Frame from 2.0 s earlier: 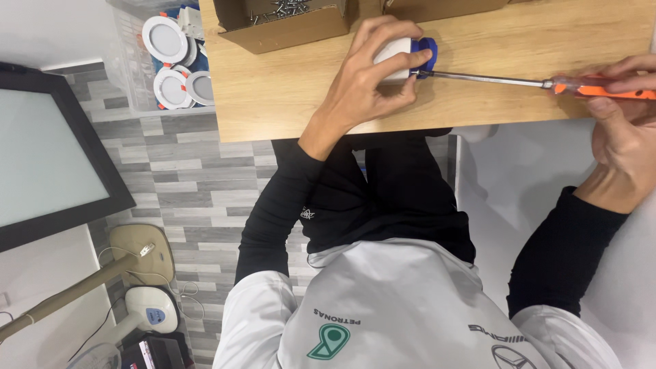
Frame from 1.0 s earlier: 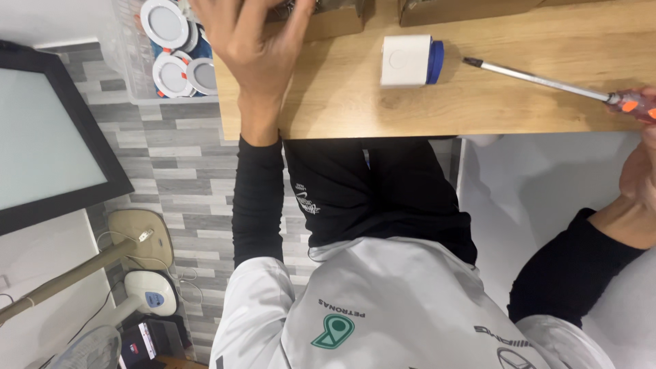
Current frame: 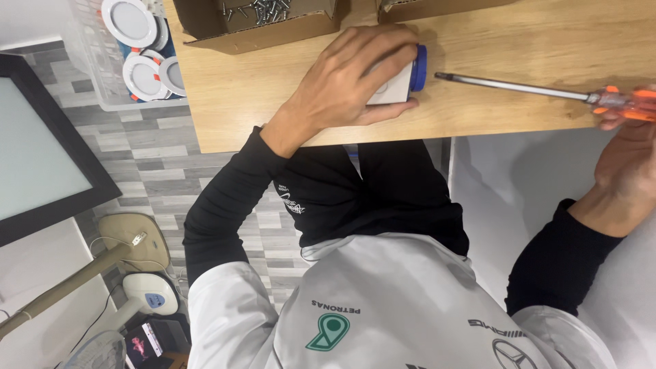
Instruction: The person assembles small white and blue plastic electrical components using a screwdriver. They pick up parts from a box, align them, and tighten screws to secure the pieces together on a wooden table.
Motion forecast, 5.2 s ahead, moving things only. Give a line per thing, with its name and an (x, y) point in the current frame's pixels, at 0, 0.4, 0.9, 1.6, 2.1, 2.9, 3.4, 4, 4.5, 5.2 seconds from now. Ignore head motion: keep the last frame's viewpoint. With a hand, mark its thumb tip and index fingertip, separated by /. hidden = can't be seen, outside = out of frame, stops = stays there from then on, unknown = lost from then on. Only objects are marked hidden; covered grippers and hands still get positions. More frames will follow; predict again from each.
orange-handled screwdriver: (589, 98) (576, 109) (559, 116) (543, 121) (540, 123) (540, 121) (539, 124) (532, 122) (536, 115) (553, 125)
blue socket with flip lid: (419, 68) (418, 81) (418, 81) (422, 78) (423, 79) (421, 79) (422, 79) (420, 78) (420, 77) (410, 76)
left hand: (421, 103)/(413, 53) (419, 109)/(413, 86) (417, 109)/(417, 85) (413, 102)/(425, 85) (414, 100)/(425, 87) (409, 101)/(423, 89) (408, 104)/(421, 90) (406, 101)/(418, 89) (410, 101)/(418, 90) (418, 102)/(414, 92)
right hand: outside/(635, 91) (655, 126)/(630, 99) (644, 131)/(618, 108) (594, 136)/(614, 122) (608, 119)/(604, 108) (590, 133)/(612, 121) (592, 126)/(607, 110) (595, 113)/(594, 107) (582, 133)/(595, 108) (610, 146)/(608, 134)

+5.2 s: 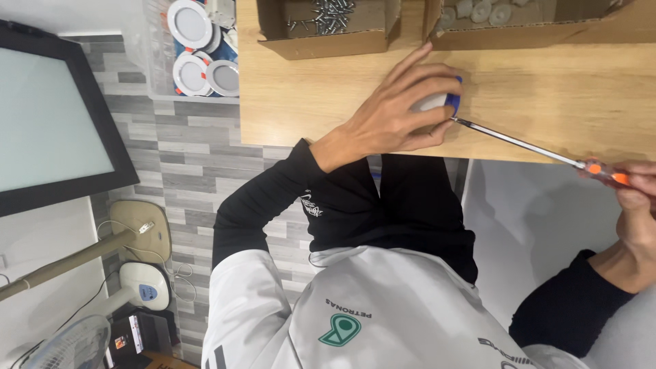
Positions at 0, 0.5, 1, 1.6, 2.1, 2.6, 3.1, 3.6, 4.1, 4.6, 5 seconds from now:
orange-handled screwdriver: (577, 164) (601, 143) (584, 119) (589, 107) (625, 119) outside outside outside outside (574, 102) outside
blue socket with flip lid: (453, 97) (459, 105) (459, 105) (462, 109) (471, 107) (500, 107) (546, 121) (641, 9) hidden hidden hidden
white plastic socket housing: (430, 103) (431, 100) (431, 100) (443, 108) (483, 115) (477, 117) (470, 118) stops
black rubber gasket: hidden hidden hidden hidden hidden hidden (542, 117) outside hidden hidden hidden
small metal screw: (451, 119) (409, 43) hidden hidden hidden hidden hidden hidden hidden hidden hidden
left hand: (456, 122)/(454, 112) (410, 65)/(399, 51) (434, 114)/(409, 84) (463, 141)/(479, 95) (479, 142)/(496, 89) (498, 148)/(525, 91) (528, 166)/(558, 104) (592, 99)/outside (538, 202)/(577, 102) unknown
right hand: (631, 191)/(629, 180) (647, 170)/(654, 157) (607, 131)/(636, 122) (586, 119)/(603, 113) (599, 122)/(632, 113) (536, 97)/(543, 75) (545, 91)/(547, 83) outside (577, 103)/(579, 87) (536, 107)/(535, 99) outside

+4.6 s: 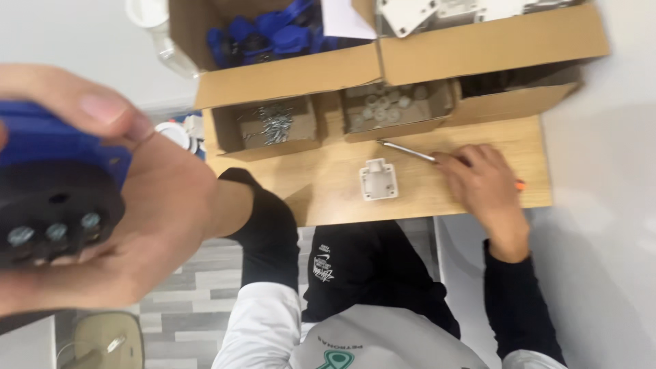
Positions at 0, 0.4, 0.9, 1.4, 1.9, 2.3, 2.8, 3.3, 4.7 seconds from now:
orange-handled screwdriver: (439, 161) (464, 121) (304, 40) (361, 26) (409, 44) (534, 35) (444, 86) (435, 59) (379, 99)
blue socket with flip lid: (56, 184) outside (44, 47) (116, 27) (253, 32) (201, 80) (248, 77) (284, 38) (226, 71)
left hand: (147, 179)/(146, 128) outside outside/(85, 0) outside outside/(292, 8) (133, 65)/(199, 55) (182, 27)/(267, 48) outside/(301, 6) (133, 11)/(242, 37)
right hand: (439, 166)/(437, 161) (495, 115)/(486, 109) (399, 19)/(386, 5) (435, 10)/outside (437, 44)/(419, 19) (510, 60)/(496, 15) (453, 67)/(439, 36) (452, 44)/(439, 21) (406, 73)/(399, 51)

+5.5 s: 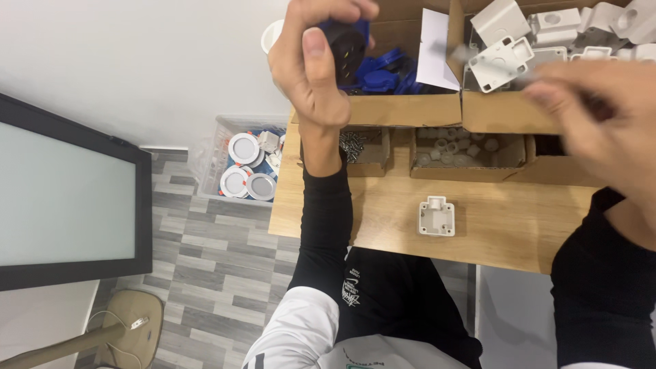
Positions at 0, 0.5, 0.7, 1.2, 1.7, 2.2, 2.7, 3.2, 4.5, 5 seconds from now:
orange-handled screwdriver: (528, 76) (623, 52) (578, 104) (554, 107) (589, 124) (624, 73) (530, 103) (588, 83) (438, 214) (427, 212)
blue socket with flip lid: (343, 49) (442, 26) (477, 40) (486, 46) (511, 60) (488, 63) (480, 51) (490, 52) hidden hidden
left hand: (312, 31)/(354, 20) (466, 62)/outside (492, 81)/outside (475, 82)/outside (469, 56)/outside (456, 21)/(541, 8) (457, 29)/outside (504, 83)/(496, 2) unknown
right hand: (525, 94)/(520, 77) (545, 47)/(582, 23) (503, 89)/(553, 39) (480, 87)/(513, 40) (508, 114)/(549, 31) (535, 64)/(550, 19) (450, 89)/(518, 16) (539, 44)/(551, 8) (438, 217)/(426, 205) (442, 212)/(426, 212)

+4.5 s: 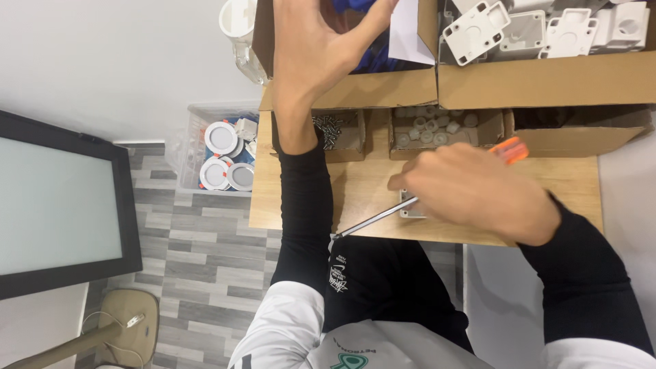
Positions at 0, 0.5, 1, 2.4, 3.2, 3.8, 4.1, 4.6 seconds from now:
orange-handled screwdriver: (418, 200) (409, 197) (450, 175) (555, 152) (549, 156) (537, 125) stops
white plastic socket housing: (412, 204) (407, 204) (409, 159) (543, 89) (555, 109) (499, 28) (447, 40) (490, 77)
right hand: (418, 203)/(406, 191) (424, 195)/(407, 196) (430, 192)/(393, 150) (473, 119)/(551, 56) (470, 146)/(526, 96) (470, 81)/(527, 30) (472, 97)/(540, 23) (485, 81)/(537, 45)

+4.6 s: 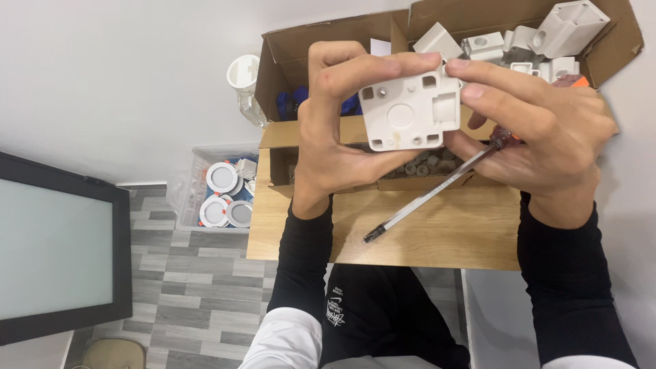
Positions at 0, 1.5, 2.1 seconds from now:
orange-handled screwdriver: (489, 149) (474, 165) (471, 171)
left hand: (433, 126)/(398, 73) (441, 144)/(372, 103) (447, 155)/(366, 110)
right hand: (442, 118)/(474, 91) (434, 132)/(450, 128) (444, 142)/(445, 134)

